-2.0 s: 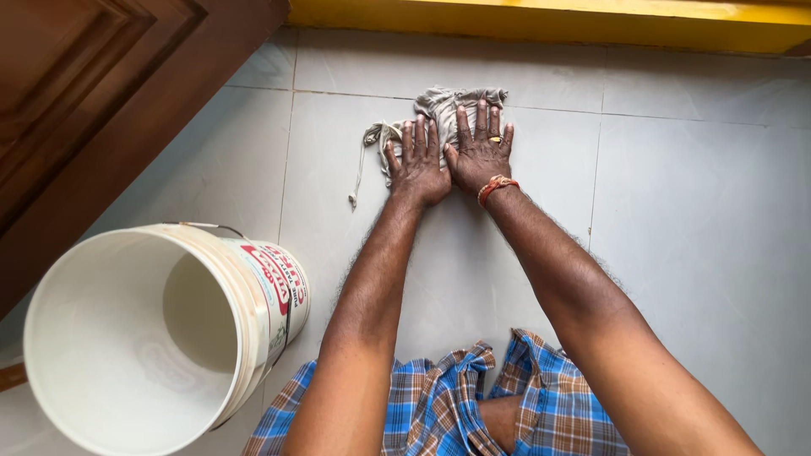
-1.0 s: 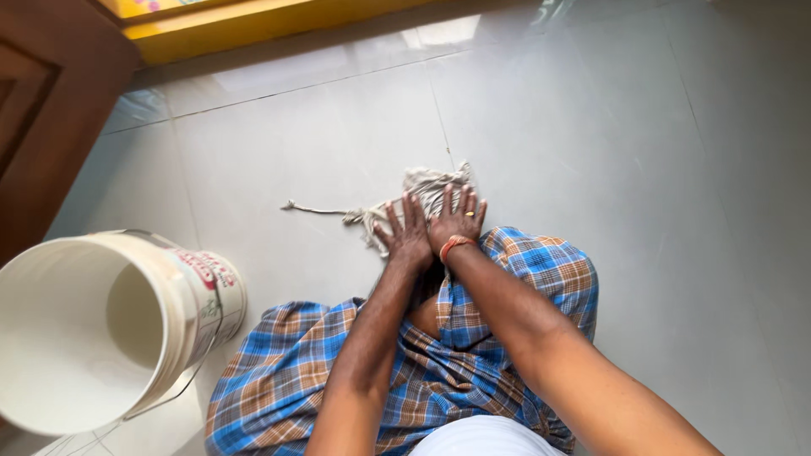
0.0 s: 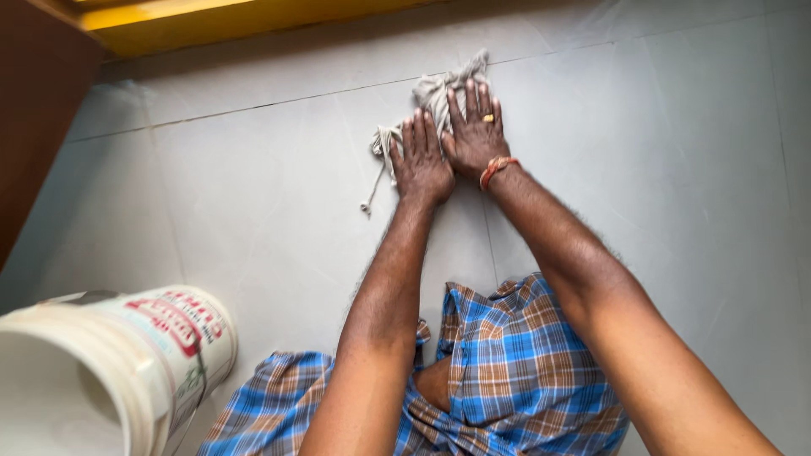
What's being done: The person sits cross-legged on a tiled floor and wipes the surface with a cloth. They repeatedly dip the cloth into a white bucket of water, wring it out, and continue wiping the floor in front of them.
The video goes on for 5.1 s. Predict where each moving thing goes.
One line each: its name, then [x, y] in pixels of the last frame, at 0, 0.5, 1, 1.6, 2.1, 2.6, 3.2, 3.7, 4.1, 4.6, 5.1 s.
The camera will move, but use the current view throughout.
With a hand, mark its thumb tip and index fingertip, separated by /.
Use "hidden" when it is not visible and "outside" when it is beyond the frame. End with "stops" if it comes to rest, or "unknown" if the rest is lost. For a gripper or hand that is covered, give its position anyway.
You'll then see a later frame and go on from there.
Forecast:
grey cleaning cloth: [436, 115] [434, 192] [428, 206] [396, 149] [389, 133] [392, 141] [360, 130] [287, 27] [232, 129] [307, 179] [296, 112]
left hand: [444, 152]/[424, 118] [449, 224]/[421, 191] [448, 236]/[414, 205] [414, 177]/[377, 145] [408, 169]/[372, 133] [419, 191]/[375, 149] [378, 166]/[345, 139] [292, 67]/[260, 31] [247, 159]/[207, 160] [325, 205]/[282, 199] [302, 134]/[262, 119]
right hand: [444, 137]/[452, 93] [443, 213]/[449, 164] [439, 223]/[441, 174] [405, 162]/[404, 113] [396, 157]/[393, 105] [613, 184]/[604, 180] [372, 155]/[361, 112] [296, 54]/outside [247, 162]/[224, 117] [330, 204]/[318, 166] [309, 134]/[304, 93]

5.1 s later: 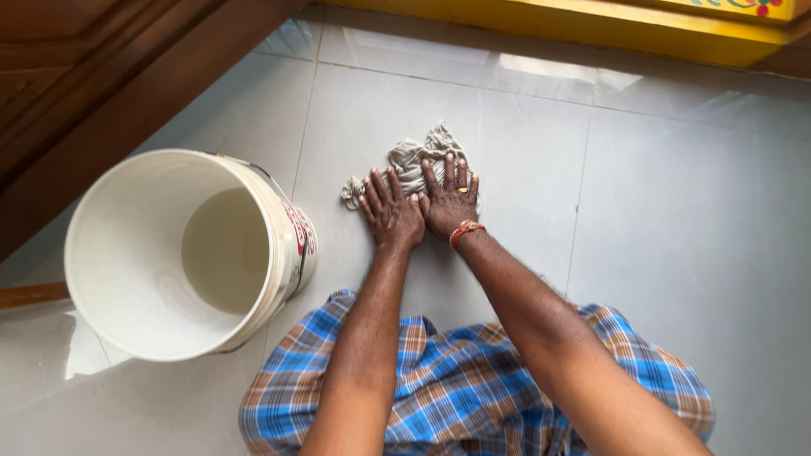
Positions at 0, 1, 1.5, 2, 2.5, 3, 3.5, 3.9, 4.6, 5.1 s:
grey cleaning cloth: [416, 174] [433, 162] [443, 219] [445, 227] [448, 223] [472, 232] [450, 217] [453, 223] [442, 197] [445, 137]
left hand: [415, 193]/[386, 169] [436, 196]/[415, 163] [445, 249]/[428, 218] [443, 261]/[428, 223] [454, 251]/[428, 219] [477, 255]/[453, 220] [452, 242]/[434, 206] [441, 244]/[425, 210] [446, 219]/[418, 191] [448, 154]/[422, 126]
right hand: [418, 193]/[426, 160] [438, 193]/[446, 156] [447, 250]/[456, 215] [451, 257]/[460, 222] [453, 258]/[463, 219] [484, 273]/[489, 226] [475, 252]/[461, 211] [474, 264]/[468, 217] [456, 230]/[454, 189] [448, 157]/[461, 126]

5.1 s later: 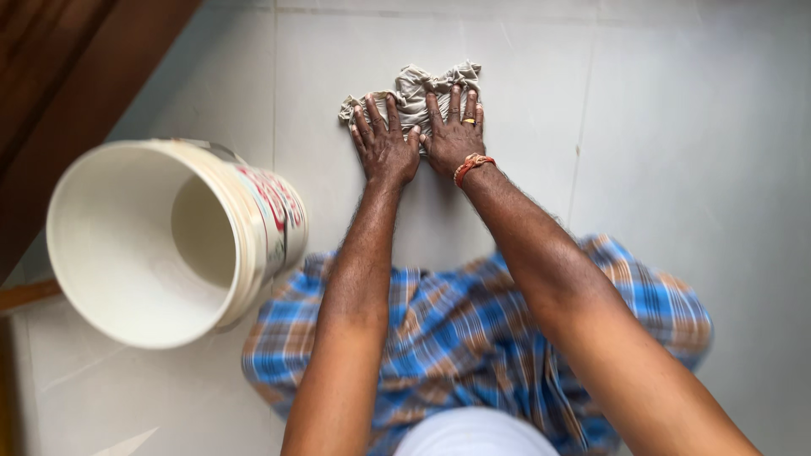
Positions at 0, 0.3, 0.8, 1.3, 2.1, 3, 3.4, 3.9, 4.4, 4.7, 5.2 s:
grey cleaning cloth: [413, 109] [399, 35] [393, 31] [440, 156] [447, 101] outside [473, 2] [472, 90] [471, 95] stops
left hand: [416, 129]/[386, 97] [399, 54]/[364, 14] [404, 69]/[378, 29] [447, 186]/[425, 154] [449, 125]/[427, 90] outside [468, 38]/outside [471, 127]/[459, 95] [472, 134]/[460, 104] stops
right hand: [418, 132]/[431, 94] [404, 57]/[424, 5] [406, 74]/[397, 26] [450, 185]/[446, 150] [448, 126]/[450, 84] outside [472, 35]/outside [472, 124]/[482, 84] [472, 131]/[480, 92] unknown

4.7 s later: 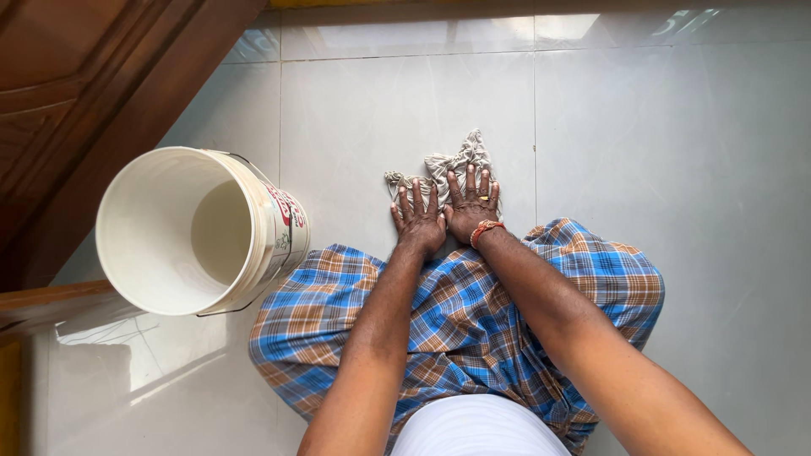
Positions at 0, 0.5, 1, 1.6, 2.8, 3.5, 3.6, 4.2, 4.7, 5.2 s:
grey cleaning cloth: [444, 181] [442, 177] [440, 188] [456, 196] [467, 155] [464, 183] [462, 182] [448, 170] [396, 109] [389, 192]
white plastic bucket: [203, 231] [203, 231] [203, 231] [203, 231] [298, 166] [454, 96] [458, 96] [512, 74] stops
left hand: [443, 214]/[433, 185] [444, 210]/[434, 182] [445, 223]/[432, 195] [469, 231]/[444, 201] [480, 179]/[467, 169] [459, 192]/[455, 182] [457, 191]/[453, 183] [452, 182]/[443, 172] [378, 125]/[354, 103] [384, 222]/[362, 201]

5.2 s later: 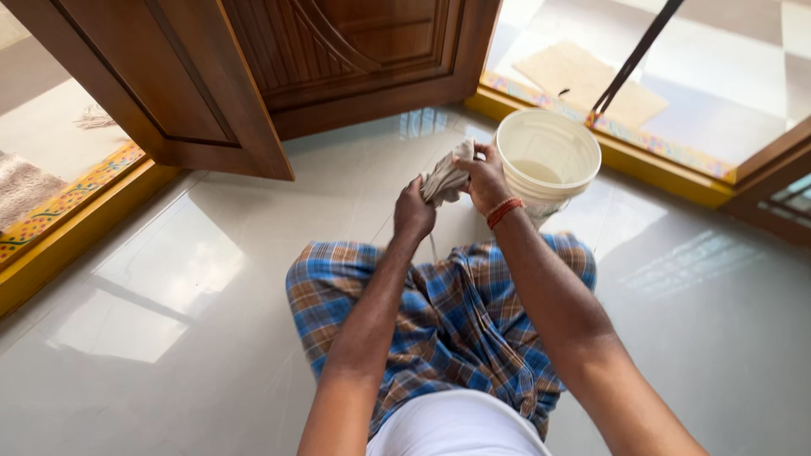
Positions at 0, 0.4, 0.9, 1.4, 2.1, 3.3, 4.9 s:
grey cleaning cloth: [447, 175] [426, 189] [396, 191] [390, 164] [372, 91] [399, 161] [413, 175]
left hand: [431, 197]/[421, 175] [382, 188]/[385, 170] [376, 226]/[364, 194] [387, 184]/[382, 164] [369, 101]/[363, 80] [403, 173]/[388, 157] [413, 202]/[404, 179]
right hand: [457, 156]/[468, 144] [455, 161]/[471, 148] [424, 207]/[439, 192] [393, 182]/[403, 160] [373, 96]/[380, 78] [405, 180]/[413, 157] [416, 200]/[426, 177]

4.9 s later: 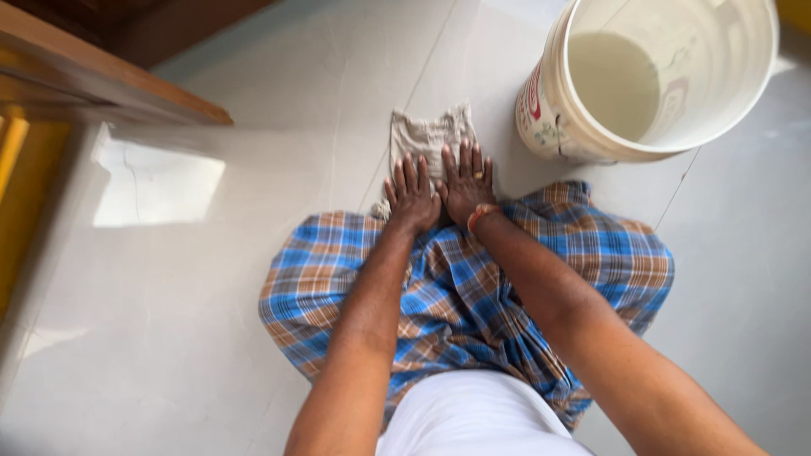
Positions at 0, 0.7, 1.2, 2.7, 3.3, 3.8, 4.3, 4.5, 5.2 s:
grey cleaning cloth: [431, 149] [431, 72] [431, 66] [425, 52] [371, 70] [460, 106] [480, 51] [477, 13] [471, 46]
left hand: [437, 191]/[419, 156] [433, 100]/[421, 62] [431, 81]/[422, 48] [428, 80]/[419, 47] [380, 105]/[358, 82] [464, 125]/[450, 97] [477, 69]/[470, 36] [475, 27]/outside [468, 85]/[455, 50]
right hand: [439, 183]/[448, 147] [432, 77]/[442, 47] [436, 64]/[443, 48] [430, 66]/[440, 31] [380, 95]/[382, 59] [465, 126]/[490, 98] [483, 64]/[508, 37] [482, 22]/outside [473, 82]/[494, 44]

